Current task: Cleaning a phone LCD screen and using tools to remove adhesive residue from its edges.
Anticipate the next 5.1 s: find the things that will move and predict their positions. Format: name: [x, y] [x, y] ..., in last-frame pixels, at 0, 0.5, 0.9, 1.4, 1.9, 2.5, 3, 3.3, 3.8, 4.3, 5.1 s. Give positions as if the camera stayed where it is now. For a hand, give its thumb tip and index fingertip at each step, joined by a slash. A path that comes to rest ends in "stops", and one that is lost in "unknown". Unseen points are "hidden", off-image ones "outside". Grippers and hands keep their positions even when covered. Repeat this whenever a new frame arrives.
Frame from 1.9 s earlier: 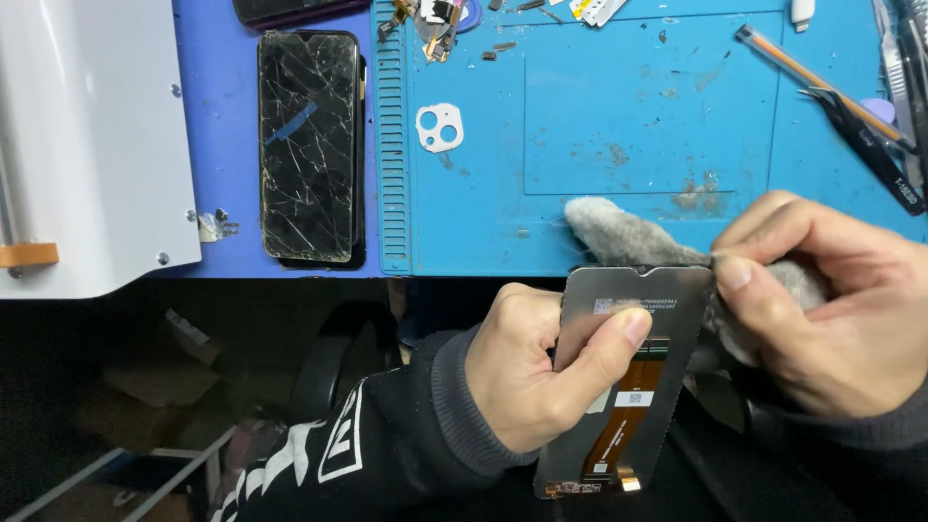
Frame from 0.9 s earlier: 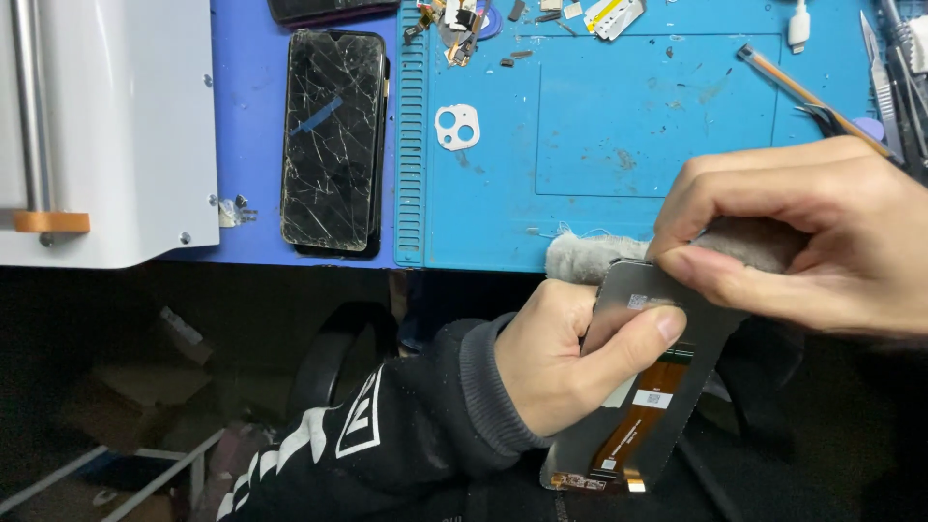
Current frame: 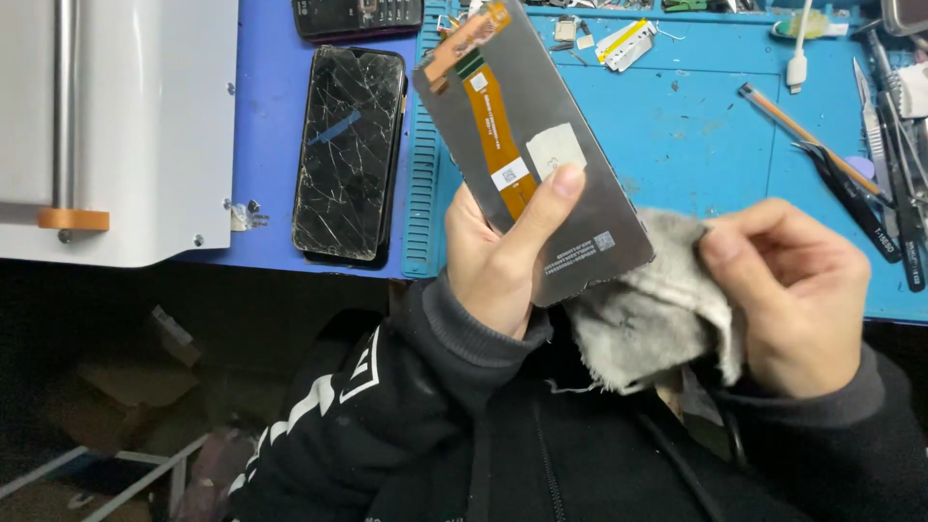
phone LCD panel with orange flex cable: [531, 151] [558, 160] [559, 164] [546, 159] [549, 164] [572, 164] [576, 161] [599, 191] [595, 201] [567, 183] [574, 183]
gray cleaning cloth: [660, 304] [663, 313] [659, 320] [666, 296] [675, 298] [693, 272] [702, 243] [708, 229] [701, 229] [687, 292] [689, 291]
left hand: [570, 178]/[579, 164] [594, 197]/[604, 187] [598, 200]/[598, 181] [597, 194]/[594, 177] [592, 196]/[593, 176] [626, 222]/[623, 202] [620, 221]/[618, 193] [630, 234]/[624, 193] [630, 255]/[628, 219] [607, 226]/[610, 191] [615, 229]/[609, 200]
right hand: [701, 251]/[702, 247] [677, 266]/[669, 262] [664, 266]/[666, 264] [668, 245]/[679, 258] [679, 228]/[680, 240] [672, 218]/[684, 229] [663, 208]/[679, 224] [670, 192]/[687, 207] [671, 190]/[685, 203] [691, 244]/[685, 243] [665, 245]/[663, 245]

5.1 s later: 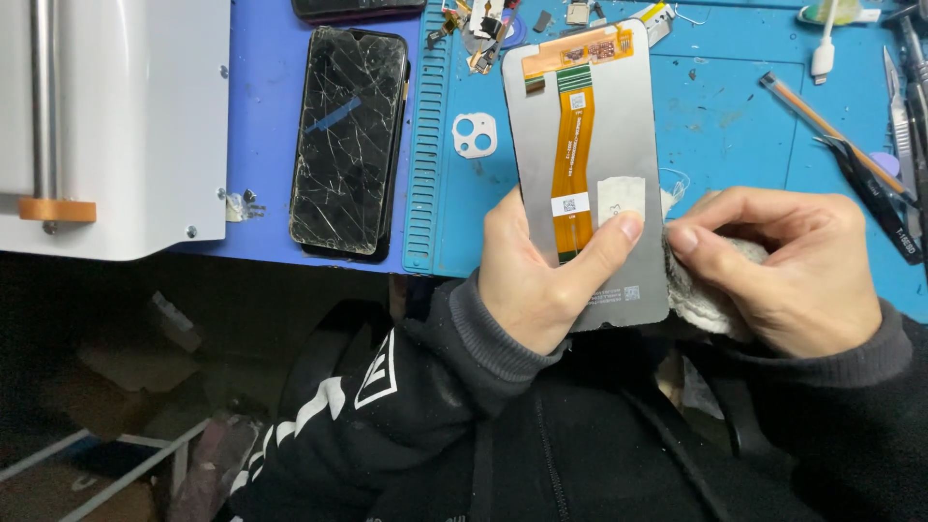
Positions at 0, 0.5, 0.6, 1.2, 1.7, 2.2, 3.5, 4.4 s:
phone LCD panel with orange flex cable: [587, 177] [602, 191] [605, 194] [584, 178] [595, 190] [600, 187] [612, 258] [617, 267]
gray cleaning cloth: [702, 290] [699, 285] [701, 284] [702, 295] [704, 298] [703, 285] [704, 257] [705, 270]
left hand: [630, 227]/[624, 196] [645, 240]/[634, 200] [643, 239]/[635, 205] [631, 222]/[611, 173] [634, 229]/[611, 178] [638, 224]/[619, 169] [633, 204]/[615, 162] [640, 211]/[631, 170]
right hand: [678, 243]/[675, 242] [683, 222]/[686, 232] [689, 215]/[693, 229] [682, 229]/[695, 247] [678, 250]/[687, 264] [689, 223]/[705, 246] [680, 219]/[693, 230] [705, 198]/[712, 230]

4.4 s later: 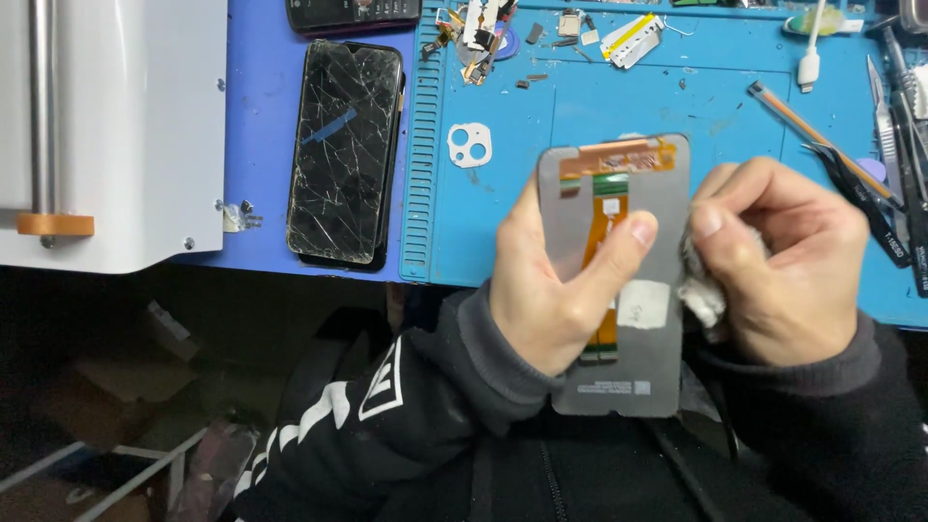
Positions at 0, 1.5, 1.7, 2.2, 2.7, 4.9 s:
phone LCD panel with orange flex cable: [616, 276] [613, 282] [619, 298] [618, 289] [588, 248] [615, 276]
gray cleaning cloth: [703, 278] [702, 277] [709, 247] [711, 253] [694, 322] hidden
left hand: [640, 220]/[630, 180] [644, 229]/[637, 183] [646, 237]/[639, 191] [645, 233]/[638, 191] [604, 190]/[599, 151] [622, 274]/[589, 179]
right hand: [703, 207]/[711, 238] [691, 208]/[702, 236] [701, 191]/[710, 217] [691, 205]/[703, 227] [665, 285]/[678, 299] unknown

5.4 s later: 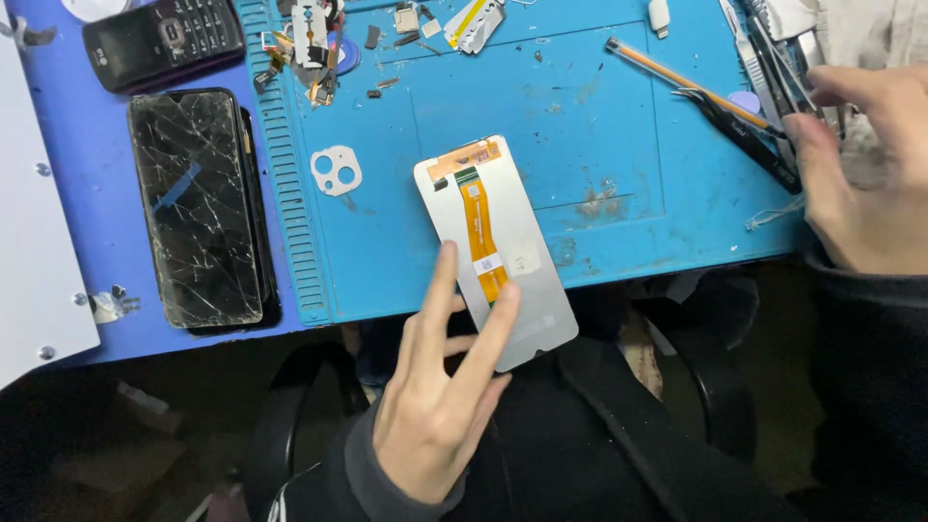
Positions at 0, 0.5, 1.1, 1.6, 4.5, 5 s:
phone LCD panel with orange flex cable: [496, 252] [492, 290] [491, 288] [494, 288] [506, 277] [479, 278]
gray cleaning cloth: [877, 41] [877, 41] [877, 41] [912, 133] [791, 135] [791, 135]
left hand: [499, 378]/[513, 287] [492, 314]/[520, 287] [491, 324]/[518, 290] [491, 321]/[518, 293] [503, 312]/[528, 281] [496, 303]/[513, 271]
right hand: [800, 119]/[826, 83] [777, 148]/[801, 131] [762, 201]/[747, 169] [841, 209]/[856, 169] outside unknown

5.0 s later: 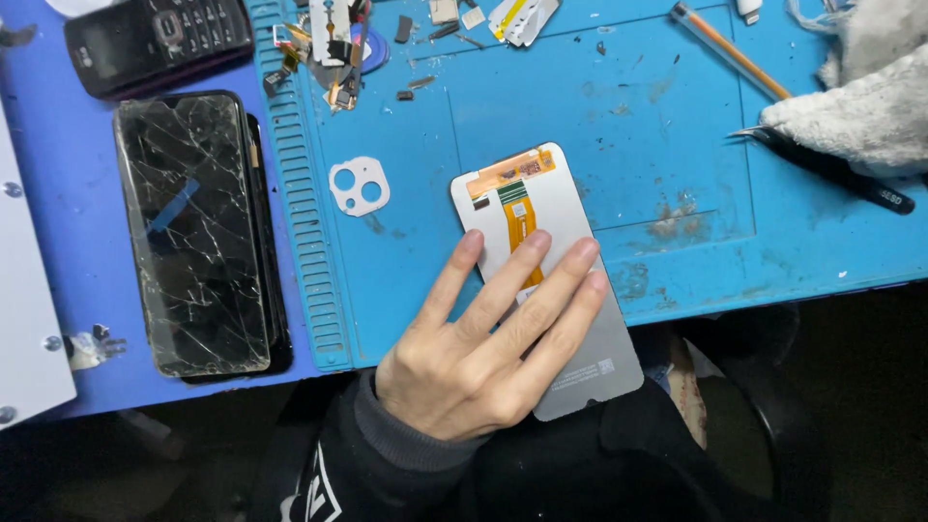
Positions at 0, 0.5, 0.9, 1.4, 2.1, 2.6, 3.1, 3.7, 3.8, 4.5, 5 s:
phone LCD panel with orange flex cable: [547, 281] [570, 321] [555, 334] [553, 321] [545, 266] [535, 264] [542, 262] [548, 270] stops
metal flat-blade scraper: hidden [780, 236] [737, 299] [729, 310] [745, 296] [725, 286] [702, 275] [698, 274] [699, 274] [686, 267] [694, 270]
left hand: [567, 313]/[594, 274] [601, 364]/[624, 343] [570, 329]/[594, 300] [567, 368]/[603, 345] [573, 349]/[591, 307] [559, 291]/[558, 244] [564, 286]/[563, 243] [564, 296]/[571, 247] stops

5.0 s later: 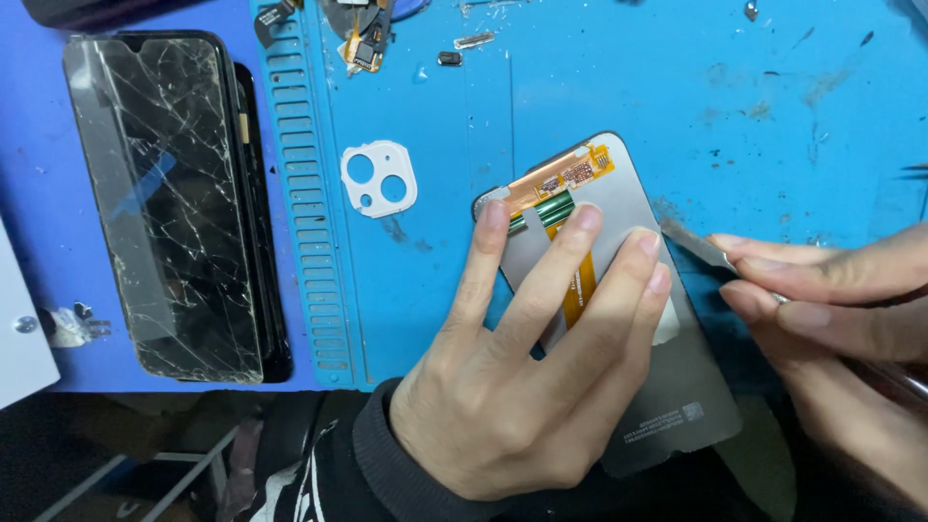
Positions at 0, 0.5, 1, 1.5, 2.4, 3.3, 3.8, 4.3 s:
right hand: [733, 291]/[732, 281] [733, 291]/[733, 300] [728, 289]/[730, 307] [733, 300]/[738, 298] [727, 290]/[731, 301] [737, 293]/[743, 303] [740, 291]/[732, 298] [741, 292]/[742, 305]

